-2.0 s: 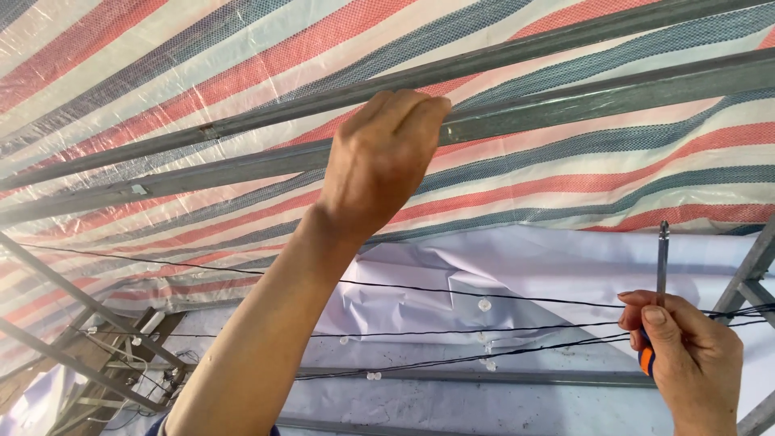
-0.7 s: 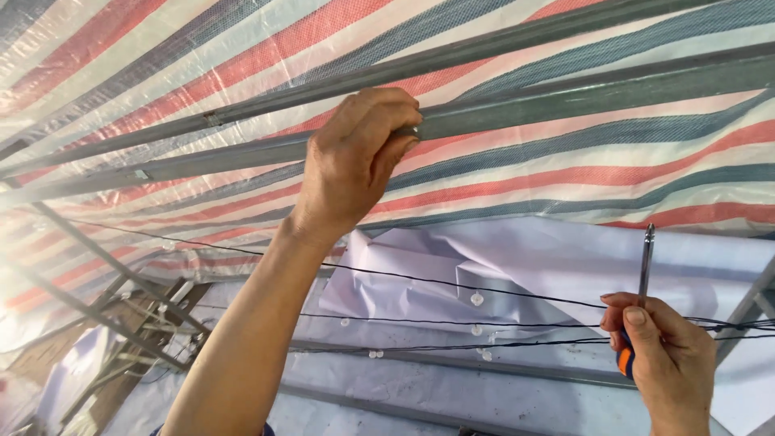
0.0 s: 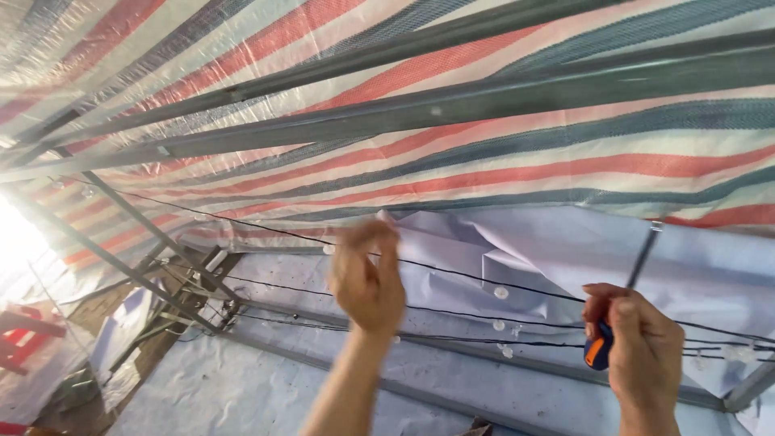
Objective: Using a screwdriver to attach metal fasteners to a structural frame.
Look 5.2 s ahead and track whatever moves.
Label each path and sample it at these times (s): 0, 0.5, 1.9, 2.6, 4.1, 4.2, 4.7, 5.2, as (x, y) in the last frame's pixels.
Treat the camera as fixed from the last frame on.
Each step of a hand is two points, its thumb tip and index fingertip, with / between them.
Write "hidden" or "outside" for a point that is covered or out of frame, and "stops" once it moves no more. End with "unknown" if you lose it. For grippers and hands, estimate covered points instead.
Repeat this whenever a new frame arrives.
screwdriver with blue and orange handle: (627, 293) (419, 301) (414, 256) (358, 183) (347, 193) (345, 192) (355, 189) (349, 206)
left hand: (391, 234)/(391, 238) (326, 351)/(372, 287) (277, 360)/(271, 339) (238, 183)/(200, 156) (222, 188)/(183, 162) (220, 183)/(185, 160) (208, 188)/(164, 170) (207, 188)/(169, 169)
right hand: (615, 299)/(588, 294) (405, 320)/(392, 316) (408, 283)/(412, 283) (389, 221)/(356, 186) (366, 221)/(342, 189) (366, 218)/(339, 187) (379, 218)/(350, 188) (373, 255)/(344, 209)

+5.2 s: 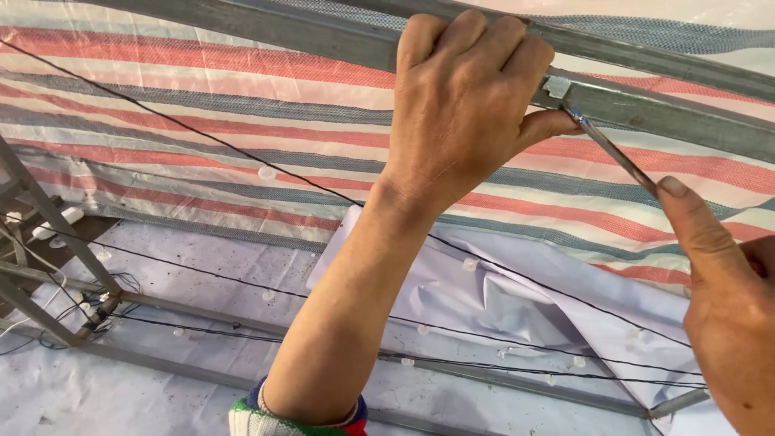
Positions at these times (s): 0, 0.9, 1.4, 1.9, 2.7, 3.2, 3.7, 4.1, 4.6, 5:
screwdriver with blue and orange handle: (651, 189) (674, 195) (629, 187) (652, 182) (655, 151) (670, 187) (645, 189) (635, 185) (653, 197) (678, 194)
left hand: (589, 119)/(530, 68) (586, 111)/(546, 57) (566, 110)/(532, 63) (566, 118)/(540, 67) (571, 109)/(576, 30) (586, 120)/(571, 71) (576, 113)/(573, 66) (576, 117)/(567, 67) (582, 123)/(575, 67) (579, 119)/(575, 69)
right hand: (690, 246)/(674, 192) (704, 209)/(693, 207) (671, 226)/(648, 181) (691, 228)/(659, 181) (685, 202)/(666, 147) (692, 188)/(673, 209) (698, 273)/(675, 188) (682, 259)/(657, 178) (685, 241)/(663, 190) (700, 226)/(682, 188)

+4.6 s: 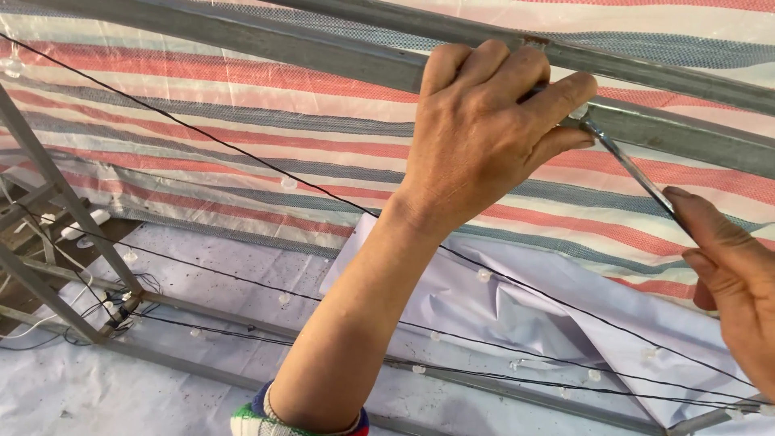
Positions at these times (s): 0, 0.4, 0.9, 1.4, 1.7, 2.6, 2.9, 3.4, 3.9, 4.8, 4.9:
screwdriver with blue and orange handle: (667, 207) (693, 205) (677, 193) (661, 198) (648, 208) (664, 203) (682, 219) (672, 212) (656, 221) (635, 208) (631, 215)
right hand: (699, 252)/(677, 201) (716, 237)/(697, 199) (700, 212)/(680, 249) (692, 235)/(676, 191) (690, 262)/(666, 204) (680, 226)/(682, 203) (698, 218)/(676, 230) (690, 252)/(690, 198) (678, 259)/(675, 206) (658, 250)/(650, 194) (648, 249)/(629, 191)

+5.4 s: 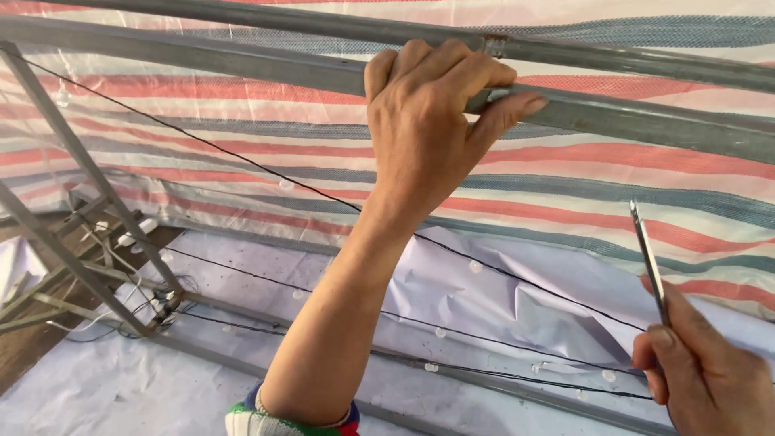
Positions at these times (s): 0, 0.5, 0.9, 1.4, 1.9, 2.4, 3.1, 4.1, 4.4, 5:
screwdriver with blue and orange handle: (659, 300) (667, 339) (666, 337) (672, 333) (657, 333) (645, 328) (660, 331) (651, 332) stops
small silver tab: (524, 110) (524, 110) (530, 107) (537, 102) (545, 97) hidden hidden (583, 90) hidden hidden
left hand: (546, 95)/(508, 81) (491, 91)/(518, 78) (525, 89)/(531, 74) (551, 70)/(555, 83) (499, 105)/(518, 80) (579, 76)/(542, 84) (510, 68)/(556, 71) (555, 94)/(550, 84) (518, 107)/(518, 114) (540, 51)/(528, 70)
right hand: (661, 333)/(646, 284) (661, 358)/(648, 321) (664, 357)/(651, 321) (669, 353)/(657, 320) (654, 356)/(643, 320) (643, 355)/(631, 319) (657, 347)/(646, 320) (650, 348)/(637, 321) (638, 354)/(624, 320) (645, 351)/(634, 322)

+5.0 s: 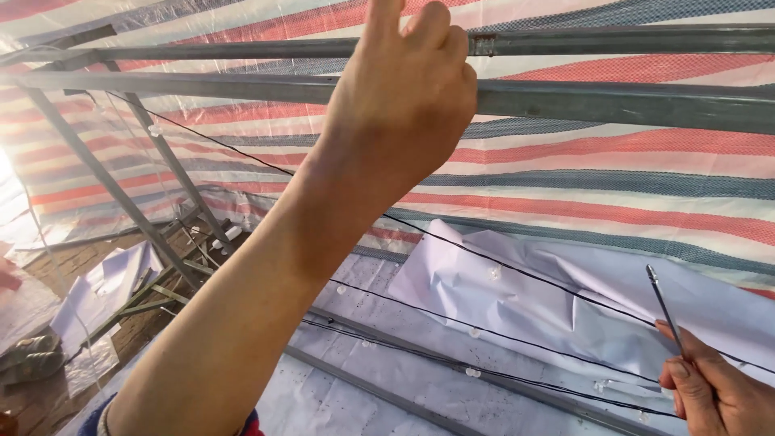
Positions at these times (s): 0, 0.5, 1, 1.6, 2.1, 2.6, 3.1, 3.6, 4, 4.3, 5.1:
screwdriver with blue and orange handle: (676, 340) (674, 348) (661, 344) (660, 342) (668, 341) (666, 344) (670, 343) (666, 347) stops
left hand: (441, 63)/(435, 81) (455, 97)/(431, 133) (444, 244)/(424, 248) (457, 266)/(426, 261) (437, 101)/(438, 107) (443, 97)/(436, 116) (446, 100)/(442, 114) (456, 97)/(450, 117) (437, 118)/(427, 131) (441, 109)/(443, 105) (410, 116)/(414, 134)

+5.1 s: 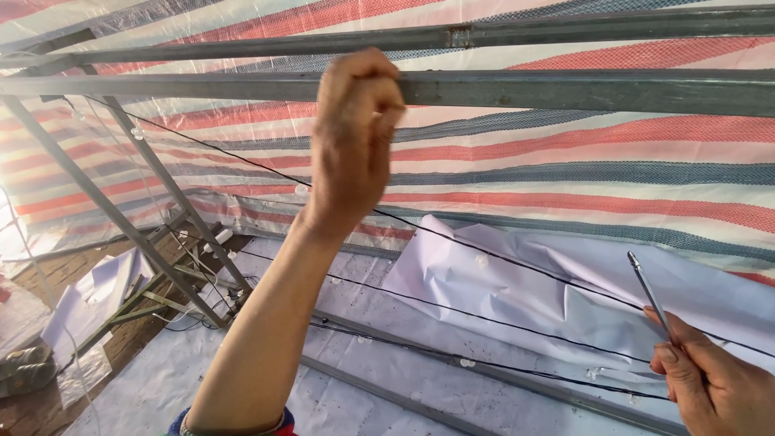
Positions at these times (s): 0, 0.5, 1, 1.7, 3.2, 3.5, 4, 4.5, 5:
screwdriver with blue and orange handle: (666, 329) (663, 328) (661, 328) (677, 333) outside outside (507, 403) (513, 391) (514, 392)
left hand: (391, 101)/(396, 121) (417, 92)/(413, 95) (403, 71)/(413, 72) (429, 170)/(418, 183) (478, 419)/(484, 406) (480, 364)/(481, 360) (510, 372)/(516, 372) (516, 372)/(522, 378) (519, 373)/(524, 378)
right hand: (666, 349)/(652, 314) (664, 347)/(649, 315) (661, 345)/(652, 313) (673, 354)/(667, 320) outside outside (504, 400)/(518, 381) (517, 387)/(516, 375) (520, 384)/(519, 373)

